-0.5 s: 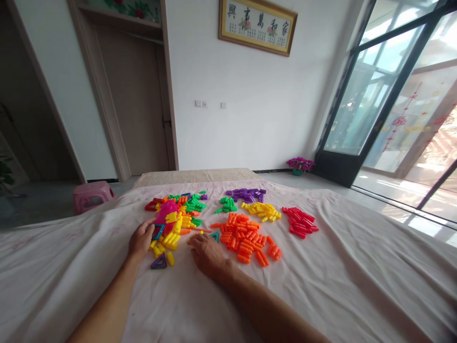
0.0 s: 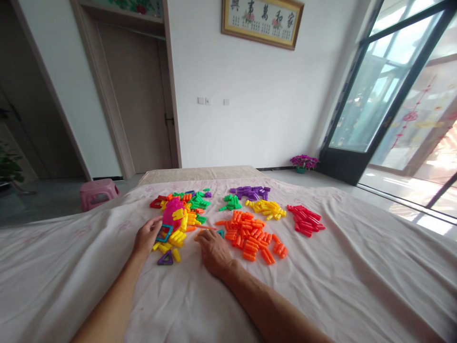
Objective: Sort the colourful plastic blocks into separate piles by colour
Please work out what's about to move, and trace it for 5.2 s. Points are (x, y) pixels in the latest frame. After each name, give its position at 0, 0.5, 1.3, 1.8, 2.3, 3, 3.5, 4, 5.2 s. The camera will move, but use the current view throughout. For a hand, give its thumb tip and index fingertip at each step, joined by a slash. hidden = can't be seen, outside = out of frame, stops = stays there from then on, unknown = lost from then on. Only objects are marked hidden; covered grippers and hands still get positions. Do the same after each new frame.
blue square frame tile: (164, 233) (155, 230) (158, 229) (158, 230) (158, 230) (158, 230) (159, 230) hidden (159, 230)
yellow plastic block: (210, 234) (210, 234) (210, 234) (210, 234) (210, 234) (248, 203) hidden hidden hidden
small bunch of yellow blocks: hidden (175, 241) (215, 218) (257, 204) hidden hidden hidden hidden hidden
right hand: (202, 246)/(193, 243) (183, 245)/(173, 236) (221, 222)/(217, 222) (263, 204)/(260, 203) (219, 222)/(216, 220) (250, 209)/(245, 206) (231, 212)/(225, 211) (201, 245)/(200, 239) (220, 226)/(216, 225)

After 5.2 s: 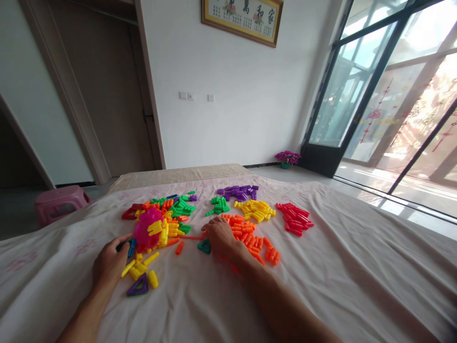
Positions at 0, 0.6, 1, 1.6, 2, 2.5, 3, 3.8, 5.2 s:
teal triangle tile: (205, 247) (201, 247) (193, 266) (197, 262) stops
orange plastic block: (180, 248) (180, 248) (178, 251) (216, 222) hidden hidden hidden hidden hidden
orange plastic block: (173, 241) (173, 241) (173, 241) (173, 241) (173, 241) (173, 250) (207, 228) hidden hidden
right hand: (206, 233)/(202, 233) (200, 253)/(204, 245) (186, 252)/(178, 252) (219, 226)/(216, 227) (204, 232)/(198, 231) (176, 251)/(176, 250) (212, 228)/(210, 228) (186, 224)/(178, 221) (189, 233)/(189, 229)

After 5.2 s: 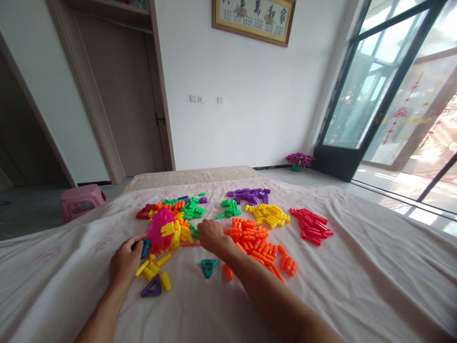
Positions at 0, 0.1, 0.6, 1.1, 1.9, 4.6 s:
pink flower-shaped plastic lid: (161, 230) (161, 230) (161, 230) (161, 230) (161, 230) (208, 186)
blue square frame tile: (145, 249) (145, 249) (146, 249) (147, 247) (146, 249) (143, 260)
left hand: (141, 241)/(145, 238) (141, 241)/(145, 238) (141, 240)/(146, 237) (142, 240)/(146, 237) (141, 240)/(145, 236) (134, 234)/(137, 230)
right hand: (201, 236)/(201, 232) (206, 231)/(206, 229) (216, 211)/(213, 207) (207, 215)/(202, 209) (199, 219)/(199, 215) (214, 190)/(212, 190)

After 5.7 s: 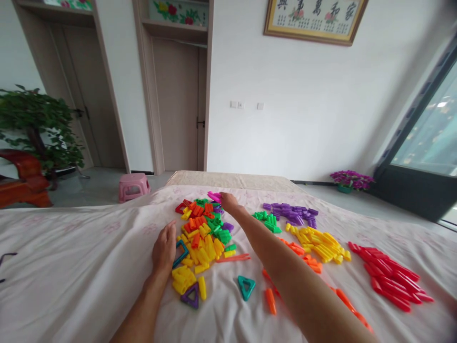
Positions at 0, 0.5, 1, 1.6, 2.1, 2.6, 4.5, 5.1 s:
pink flower-shaped plastic lid: (215, 197) (208, 219) hidden hidden (209, 186) (188, 204) (272, 232) (269, 238)
heap of mixed-colour blocks: (203, 238) (202, 247) hidden hidden (202, 244) (202, 244) (192, 268) (193, 268)
left hand: (172, 227)/(176, 221) (173, 227)/(180, 221) (171, 226)/(173, 221) (167, 225)/(169, 219) (158, 225)/(166, 220) unknown
right hand: (222, 201)/(219, 199) (219, 216)/(212, 216) unknown

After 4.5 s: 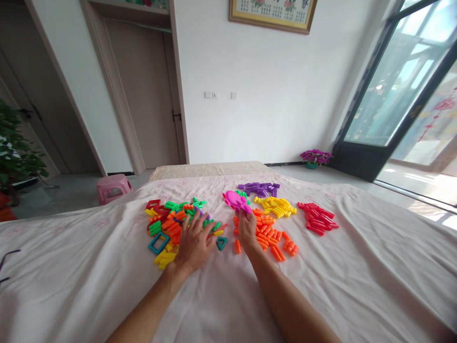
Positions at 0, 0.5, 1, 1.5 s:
pink flower-shaped plastic lid: (236, 201) (234, 205) (198, 228) (141, 230)
heap of mixed-colour blocks: (175, 229) (176, 229) (184, 223) (184, 223)
left hand: (213, 234)/(214, 222) (215, 224)/(218, 221) (194, 214)/(194, 210) (132, 225)/(125, 221)
right hand: (239, 205)/(234, 206) (238, 211)/(234, 210) (211, 235)/(200, 224) (221, 231)/(213, 215)

